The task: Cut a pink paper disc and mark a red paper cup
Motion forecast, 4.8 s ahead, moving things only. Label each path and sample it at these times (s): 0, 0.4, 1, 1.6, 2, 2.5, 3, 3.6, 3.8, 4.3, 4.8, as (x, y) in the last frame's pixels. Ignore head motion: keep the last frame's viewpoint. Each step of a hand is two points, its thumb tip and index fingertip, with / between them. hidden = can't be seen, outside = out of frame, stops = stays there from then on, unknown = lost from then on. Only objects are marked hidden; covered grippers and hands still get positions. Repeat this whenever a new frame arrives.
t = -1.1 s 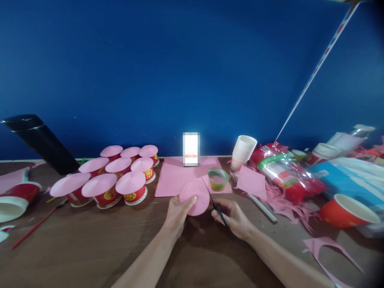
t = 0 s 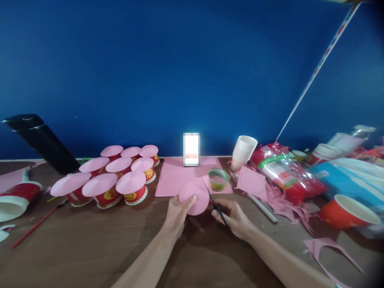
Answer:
pink paper disc: (194, 198) (194, 198) (194, 197) (195, 198) (195, 197) (201, 190) (198, 188) (195, 189) (194, 189) (197, 193) (198, 194)
left hand: (197, 196)/(197, 192) (197, 195)/(197, 193) (197, 195)/(197, 193) (197, 196)/(197, 194) (198, 197)/(199, 193) (208, 207)/(206, 198) (205, 204)/(203, 205) (201, 198)/(203, 199) (201, 197)/(203, 204) (204, 201)/(205, 207) (206, 203)/(205, 208)
right hand: (211, 212)/(209, 211) (211, 212)/(208, 209) (211, 212)/(207, 208) (211, 214)/(207, 207) (212, 213)/(208, 208) (217, 204)/(212, 201) (215, 208)/(209, 200) (212, 209)/(207, 202) stops

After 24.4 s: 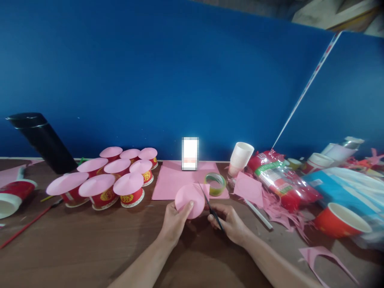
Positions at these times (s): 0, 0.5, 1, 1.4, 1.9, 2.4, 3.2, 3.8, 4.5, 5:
black-handled scissors: (212, 210) (212, 211) (213, 211) (213, 211) (213, 211) (212, 212) (212, 210) (213, 208) (214, 203) (215, 201)
right hand: (208, 217)/(203, 212) (209, 217)/(205, 214) (209, 216)/(204, 212) (208, 216)/(204, 211) (208, 216)/(204, 211) (208, 216)/(206, 216) (209, 216)/(206, 216) (208, 213)/(206, 209) (212, 205)/(206, 203) (213, 204)/(206, 204)

